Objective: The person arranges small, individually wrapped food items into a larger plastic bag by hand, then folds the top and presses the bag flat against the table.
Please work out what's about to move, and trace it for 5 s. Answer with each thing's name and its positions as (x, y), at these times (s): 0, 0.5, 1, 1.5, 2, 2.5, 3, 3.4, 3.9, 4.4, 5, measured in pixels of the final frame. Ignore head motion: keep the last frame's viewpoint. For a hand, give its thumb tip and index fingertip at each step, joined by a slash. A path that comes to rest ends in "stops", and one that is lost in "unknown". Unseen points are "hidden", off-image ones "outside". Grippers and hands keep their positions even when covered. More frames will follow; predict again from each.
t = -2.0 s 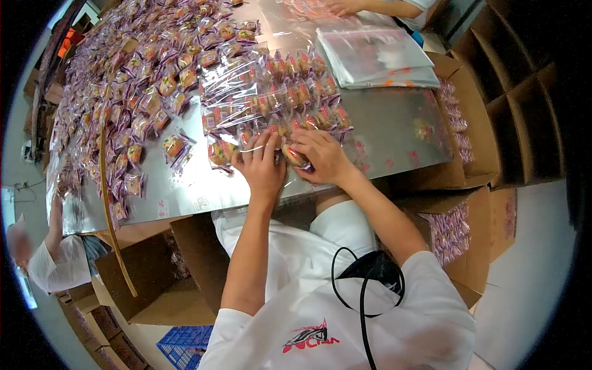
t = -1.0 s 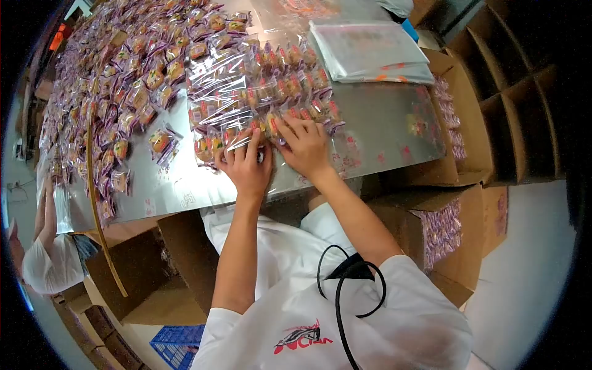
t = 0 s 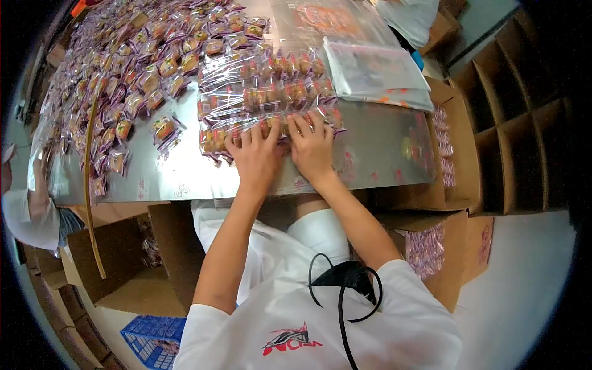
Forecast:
left hand: (280, 144)/(277, 119) (279, 141)/(278, 115) (269, 135)/(275, 111) (276, 137)/(277, 112) (276, 138)/(276, 115) (272, 138)/(275, 112) (276, 139)/(275, 114) (276, 138)/(273, 115) (275, 137)/(274, 115) (274, 136)/(273, 114) (270, 134)/(272, 109)
right hand: (296, 138)/(291, 118) (305, 140)/(302, 117) (304, 135)/(304, 115) (320, 145)/(322, 125) (316, 133)/(326, 109) (310, 136)/(314, 109) (309, 142)/(314, 115) (297, 150)/(298, 119) (302, 135)/(302, 113) (301, 132)/(291, 109) (302, 120)/(291, 103)

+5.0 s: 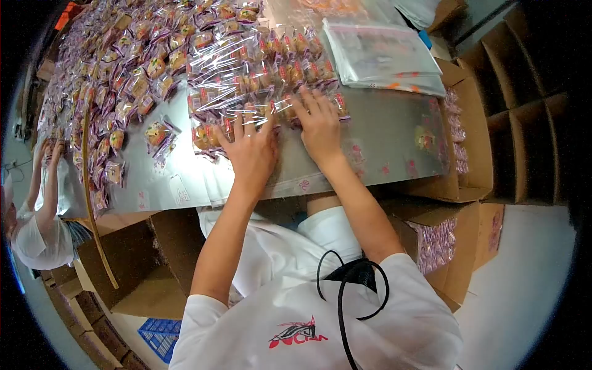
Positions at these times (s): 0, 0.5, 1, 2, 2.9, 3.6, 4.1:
large clear plastic bag of wrapped cakes: (265, 89) (265, 92) (265, 89) (260, 89) stops
left hand: (269, 133)/(269, 106) (265, 132)/(274, 100) (282, 122)/(283, 94) (265, 144)/(256, 124) (250, 133)/(250, 111) (223, 151)/(193, 129) (217, 155)/(204, 145)
right hand: (304, 114)/(290, 96) (300, 123)/(292, 104) (300, 126)/(297, 104) (290, 135)/(287, 99) (268, 124)/(267, 95) (229, 147)/(221, 121) (232, 149)/(226, 125)

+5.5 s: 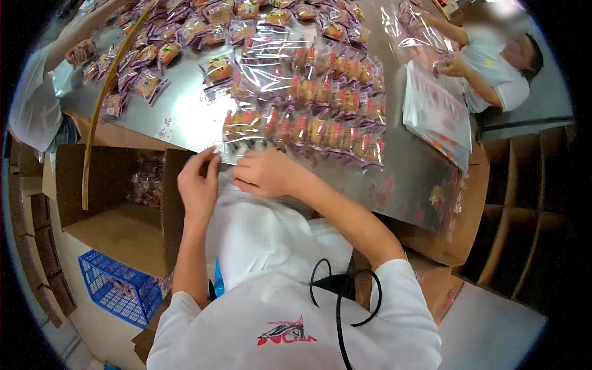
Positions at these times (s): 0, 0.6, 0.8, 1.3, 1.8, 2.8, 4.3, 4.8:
large clear plastic bag of wrapped cakes: (307, 95) (304, 104) (304, 104) (306, 107) (316, 112) (326, 117) (338, 114) (326, 117)
left hand: (217, 160)/(212, 149) (272, 200)/(284, 207) (267, 206)/(274, 218) (275, 208)/(282, 219) (295, 217)/(300, 223) (310, 233)/(302, 241) (319, 182)/(321, 172) (236, 195)/(245, 186)
right hand: (239, 184)/(243, 177) (217, 186)/(231, 178) (217, 177)/(229, 167) (230, 169)/(222, 161) (251, 162)/(262, 124) (325, 211)/(336, 193) (340, 218)/(342, 207) (253, 213)/(249, 202)

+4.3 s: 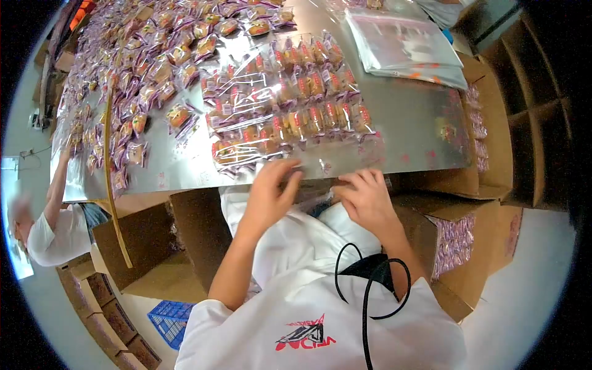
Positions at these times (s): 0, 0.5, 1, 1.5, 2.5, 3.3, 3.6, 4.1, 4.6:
large clear plastic bag of wrapped cakes: (287, 100) (278, 108) (274, 113) (276, 110) (286, 109) (287, 132) (285, 122) (290, 118) (284, 126)
left hand: (297, 175)/(296, 163) (233, 214)/(242, 203) (227, 216)/(251, 208) (233, 216)/(245, 214) (218, 222)/(222, 205) (198, 206)/(199, 204) (189, 169)/(194, 178) (198, 146)/(200, 158) (195, 148)/(196, 161)
right hand: (340, 200)/(338, 189) (251, 226)/(243, 217) (244, 227)/(239, 221) (268, 219)/(263, 217) (396, 219)/(397, 209) (383, 195)/(383, 188) (390, 148)/(388, 159) (385, 123)/(385, 133) (381, 137)/(378, 145)

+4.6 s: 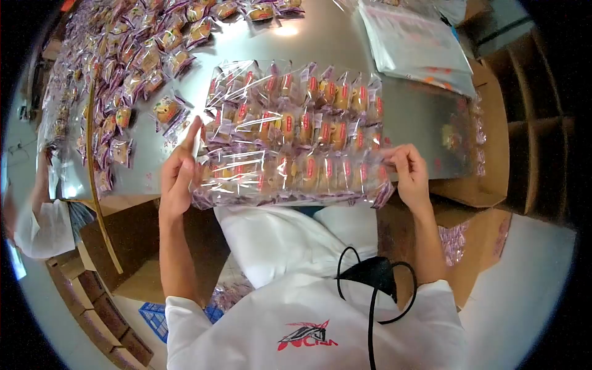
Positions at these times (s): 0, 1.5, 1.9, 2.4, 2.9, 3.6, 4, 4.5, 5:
large clear plastic bag of wrapped cakes: (292, 132) (303, 175) (303, 179) (303, 178) (300, 181) (304, 173) stops
left hand: (187, 155)/(188, 168) (217, 197)/(220, 195) (224, 201)/(221, 198) (222, 207)/(218, 204) (294, 222)/(224, 196) (267, 198)/(224, 180) (258, 196)/(232, 180) (264, 188)/(228, 181) (264, 184)/(217, 166)
right hand: (395, 149)/(390, 156) (391, 180)/(384, 184) (391, 182)/(389, 182) (386, 189)/(389, 187) (321, 219)/(393, 173) (350, 189)/(393, 157) (361, 184)/(381, 157) (327, 196)/(395, 156) (335, 185)/(393, 149)

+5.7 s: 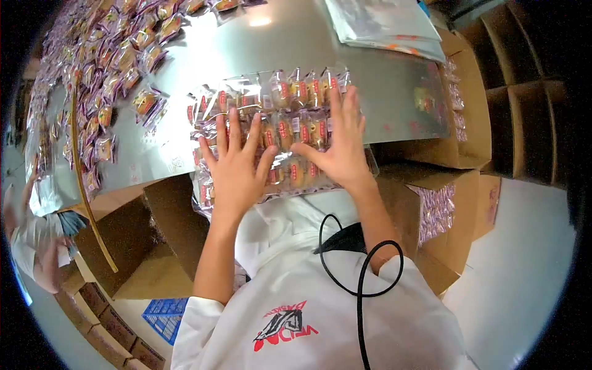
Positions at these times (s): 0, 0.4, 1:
left hand: (271, 149)/(254, 117) (225, 185)/(197, 172) (217, 163)/(215, 159)
right hand: (293, 148)/(338, 90) (331, 172)/(359, 151) (332, 144)/(348, 133)

